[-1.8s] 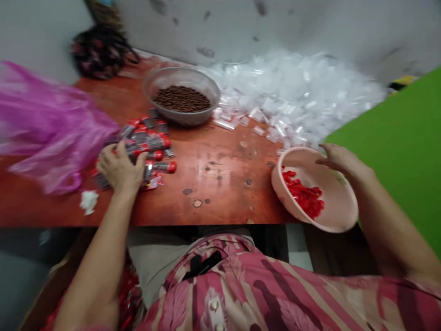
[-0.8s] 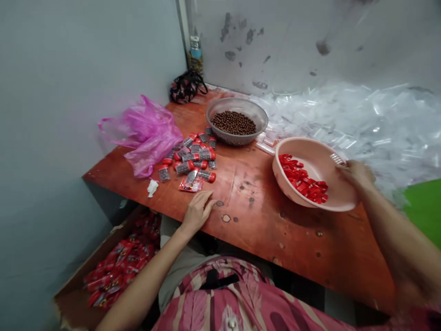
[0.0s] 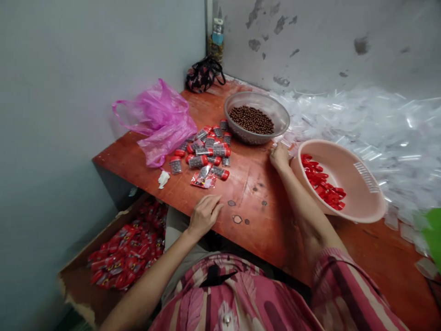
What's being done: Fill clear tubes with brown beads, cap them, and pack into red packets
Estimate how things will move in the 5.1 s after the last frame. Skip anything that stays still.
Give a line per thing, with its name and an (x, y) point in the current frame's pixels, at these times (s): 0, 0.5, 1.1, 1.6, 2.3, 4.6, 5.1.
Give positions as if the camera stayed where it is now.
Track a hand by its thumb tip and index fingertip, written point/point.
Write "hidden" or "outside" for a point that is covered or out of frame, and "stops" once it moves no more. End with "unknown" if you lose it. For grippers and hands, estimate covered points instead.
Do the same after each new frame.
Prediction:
clear tube of brown beads: (219, 172) (219, 172) (219, 172) (233, 174) (253, 178) hidden hidden
red tube cap: (225, 175) (225, 175) (225, 175) (239, 177) (259, 179) hidden hidden
left hand: (222, 204)/(224, 197) (224, 207)/(225, 199) (211, 180)/(204, 176) (209, 189)/(205, 183) (168, 180)/(167, 178) unknown
right hand: (273, 149)/(275, 146) (273, 147)/(275, 139) (241, 176)/(234, 169) (227, 175)/(221, 172) (234, 180)/(230, 174) unknown

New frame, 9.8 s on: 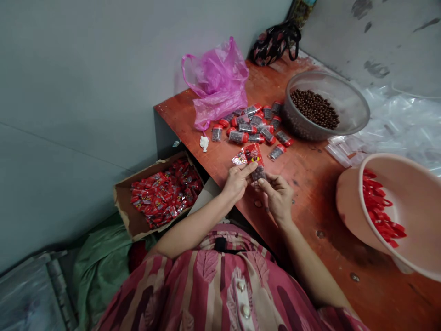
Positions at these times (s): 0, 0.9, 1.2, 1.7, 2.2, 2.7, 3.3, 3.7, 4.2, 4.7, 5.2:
clear tube of brown beads: (258, 173) (261, 178) (262, 177) (265, 177) (262, 179) (264, 176) (267, 179) (263, 174) (267, 175) (271, 177) (265, 177)
red printed packet: (254, 154) (255, 160) (258, 158) (263, 160) (259, 161) (262, 159) (262, 164) (263, 156) (272, 158) (268, 160) (263, 163)
left hand: (260, 164)/(257, 168) (260, 170)/(260, 176) (258, 167)/(260, 173) (258, 171)/(258, 171) (259, 171)/(258, 174) (264, 165)/(262, 170) (264, 174)/(265, 181) (269, 163)/(263, 163) (273, 164)/(267, 173) (271, 169)/(265, 162) (263, 170)/(262, 171)
right hand: (260, 180)/(263, 176) (264, 182)/(264, 180) (266, 182)/(266, 180) (267, 183)/(269, 179) (264, 183)/(267, 180) (265, 183)/(269, 180) (270, 182)/(269, 181) (269, 180)/(266, 175) (268, 180)/(268, 178) (270, 179)/(270, 177) (264, 182)/(265, 176)

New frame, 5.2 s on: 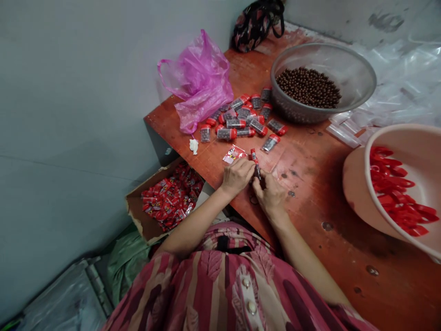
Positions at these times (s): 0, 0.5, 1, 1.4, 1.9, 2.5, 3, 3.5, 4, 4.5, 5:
red printed packet: (254, 157) (252, 158) (247, 164) (248, 168) (249, 169) (252, 168) (255, 151) (252, 150) (248, 152) (244, 150) (234, 152)
left hand: (254, 165)/(254, 166) (250, 165)/(251, 168) (247, 167)/(248, 171) (246, 168)/(248, 171) (248, 166)/(247, 171) (255, 175)/(255, 177) (254, 159)/(250, 156) (257, 154)/(252, 155) (253, 150)/(247, 159) (246, 145)/(245, 152) (238, 141)/(240, 150)
right hand: (258, 178)/(258, 171) (258, 178)/(257, 171) (256, 177)/(255, 174) (255, 176)/(254, 177) (253, 176)/(253, 179) (257, 171)/(257, 175) (259, 170)/(261, 166) (257, 172)/(260, 169) (259, 172)/(261, 166) (259, 170)/(259, 164) (260, 172)/(257, 169)

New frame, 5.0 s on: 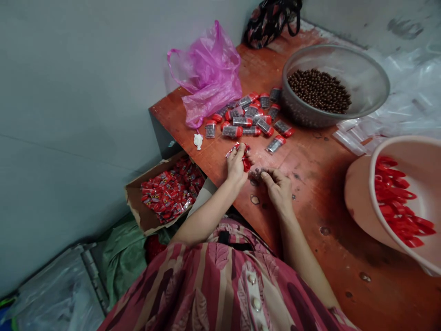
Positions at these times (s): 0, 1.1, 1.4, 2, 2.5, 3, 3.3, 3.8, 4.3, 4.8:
clear tube of brown beads: (257, 175) (258, 170) (257, 169) (250, 163) (246, 162) (246, 161) (247, 159) (252, 153) (252, 156) (250, 158)
red tube cap: (247, 164) (307, 166) stops
red printed packet: (243, 150) (241, 134) (236, 143) (235, 153) (228, 148) stops
left hand: (245, 139)/(246, 149) (253, 137)/(247, 122) (247, 144)/(247, 129) (231, 142)/(230, 131) (239, 168)/(242, 159) (235, 157)/(242, 154) (237, 153)/(245, 155) (246, 148)/(252, 143) (253, 158)/(253, 150) (245, 161)/(248, 157)
right hand: (263, 172)/(260, 169) (268, 171)/(271, 159) (257, 173)/(254, 165) (251, 168)/(246, 160) (249, 166)/(244, 159) (247, 165)/(243, 157) (247, 164)/(245, 156) (250, 160)/(251, 145) (258, 156)/(256, 152) (271, 151)/(264, 151)

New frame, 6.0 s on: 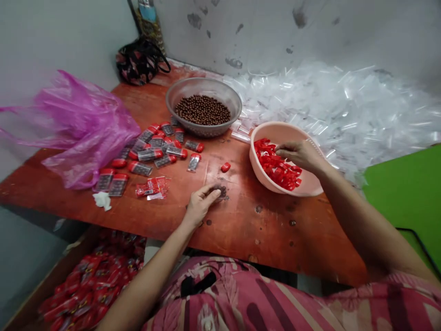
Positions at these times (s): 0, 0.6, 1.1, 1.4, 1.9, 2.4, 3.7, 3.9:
clear tube of brown beads: (220, 190) (199, 166) (188, 151) (189, 146) (189, 148) (186, 153) (182, 205) (184, 202)
left hand: (220, 192)/(220, 185) (201, 164)/(201, 161) (190, 151)/(192, 147) (191, 148)/(193, 142) (193, 152)/(194, 143) (187, 160)/(187, 149) (185, 208)/(186, 198) (184, 207)/(188, 197)
right hand: (277, 153)/(276, 156) (212, 125)/(210, 125) (205, 121)/(204, 122) (189, 135)/(187, 137) (186, 142)/(181, 141) (196, 146)/(192, 140) (216, 179)/(216, 171) (228, 174)/(224, 167)

